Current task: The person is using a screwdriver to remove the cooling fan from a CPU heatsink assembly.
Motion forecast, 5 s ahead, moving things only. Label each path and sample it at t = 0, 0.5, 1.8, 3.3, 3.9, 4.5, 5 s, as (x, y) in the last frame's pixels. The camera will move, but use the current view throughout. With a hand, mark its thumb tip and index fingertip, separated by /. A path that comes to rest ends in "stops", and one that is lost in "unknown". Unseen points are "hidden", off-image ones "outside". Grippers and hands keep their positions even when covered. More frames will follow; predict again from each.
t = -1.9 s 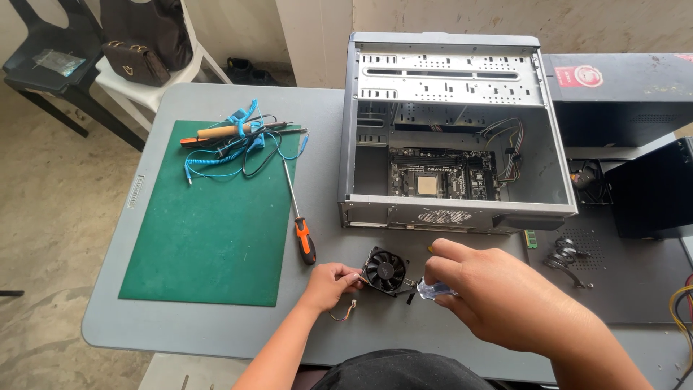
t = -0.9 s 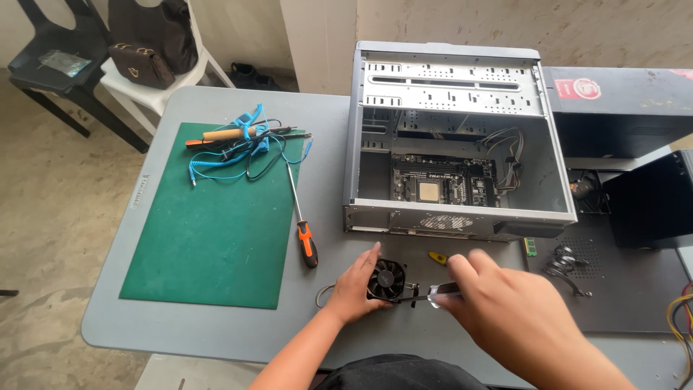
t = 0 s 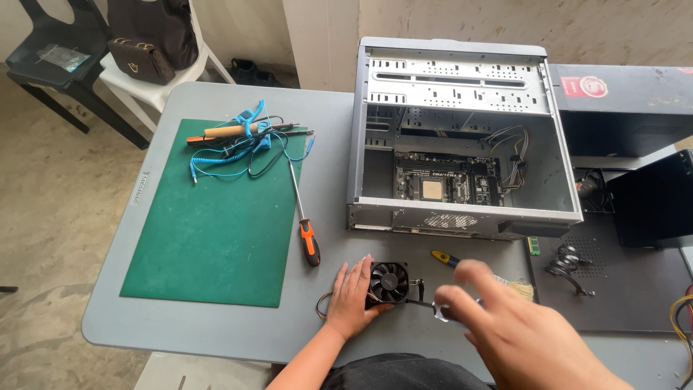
clear-handled screwdriver: (442, 310) (447, 303) (435, 303) (410, 303) (406, 294) (443, 293) (397, 293)
left hand: (392, 307)/(369, 259) (390, 307)/(369, 260) (384, 306)/(368, 261) (375, 301)/(370, 262) (383, 304)/(371, 261) (384, 308)/(369, 264) (386, 309)/(370, 263)
right hand: (474, 337)/(449, 301) (455, 317)/(469, 288) (471, 342)/(463, 320) (431, 330)/(467, 339) (430, 318)/(461, 332) (496, 271)/(483, 306) (440, 271)/(436, 308)

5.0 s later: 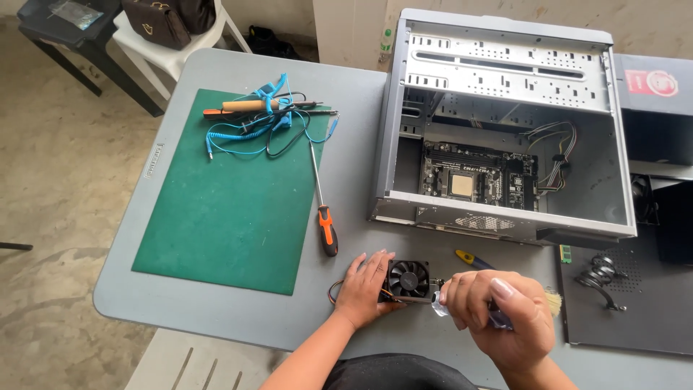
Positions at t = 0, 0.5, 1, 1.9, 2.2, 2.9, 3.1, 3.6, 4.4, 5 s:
clear-handled screwdriver: (441, 305) (439, 311) hidden hidden hidden hidden hidden hidden hidden (423, 307)
black CPU cooling fan with heatsink: (408, 281) (408, 280) (407, 273) (403, 270) (392, 276) (394, 269) (397, 268) (401, 276) (417, 288) (406, 276)
left hand: (403, 304)/(390, 255) (404, 302)/(390, 254) (380, 279)/(389, 252) (391, 292)/(390, 255) (398, 297)/(393, 253) (391, 279)/(392, 258) (395, 279)/(395, 258) (406, 292)/(393, 257) (403, 289)/(395, 254) (408, 297)/(393, 261)
right hand: (496, 288)/(484, 327) (488, 297)/(477, 336) (399, 319)/(376, 336) (402, 321)/(406, 317) (420, 352)/(459, 349) (407, 312)/(445, 335) (404, 297)/(438, 329) (423, 293)/(446, 338) (426, 321)/(435, 344) (440, 302)/(441, 350)

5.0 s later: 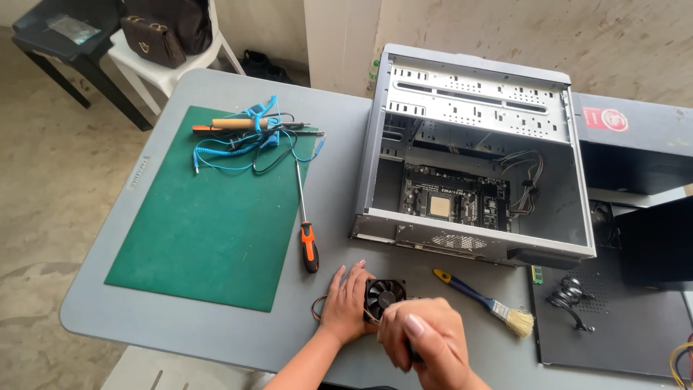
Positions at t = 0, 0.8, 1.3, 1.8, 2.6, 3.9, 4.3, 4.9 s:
clear-handled screwdriver: (390, 324) (385, 321) (415, 313) (411, 282) (404, 282) hidden (377, 277) hidden
right hand: (405, 319)/(407, 367) (418, 307)/(403, 355) (483, 307)/(452, 349) (461, 248)/(447, 285) (443, 250)/(428, 289) (397, 277)/(397, 280) (425, 280)/(399, 273) (365, 273)/(397, 265)

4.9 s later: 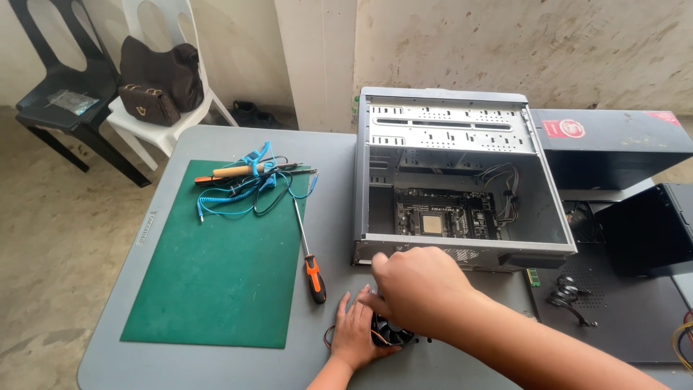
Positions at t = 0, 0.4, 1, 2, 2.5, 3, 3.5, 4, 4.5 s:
clear-handled screwdriver: hidden hidden hidden hidden (441, 288) (425, 292) (422, 289) (401, 291) (382, 292)
right hand: (367, 293)/(396, 283) (402, 303)/(394, 303) (417, 302)/(389, 284) (410, 309)/(384, 301) (456, 273)/(462, 262) (440, 280)/(446, 271) (436, 277)/(441, 267) (395, 291)/(390, 282) (389, 291)/(380, 266)

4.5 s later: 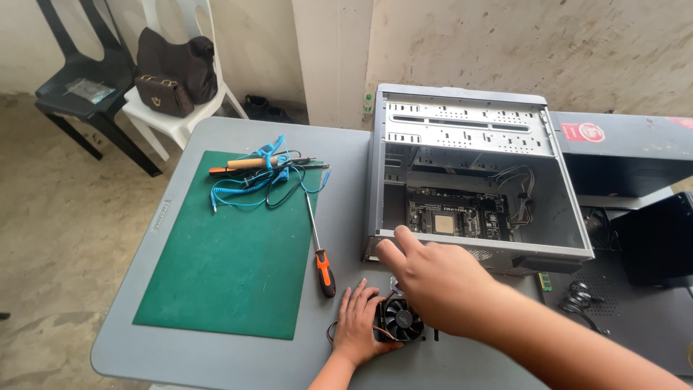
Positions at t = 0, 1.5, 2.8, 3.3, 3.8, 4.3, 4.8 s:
left hand: (404, 344)/(384, 301) (404, 345)/(382, 303) (386, 350)/(379, 305) stops
right hand: (402, 284)/(394, 260) (426, 293)/(407, 282) (426, 312)/(405, 278) (401, 289)/(410, 272) (433, 299)/(392, 265) (410, 304)/(396, 273) (402, 295)/(413, 277)

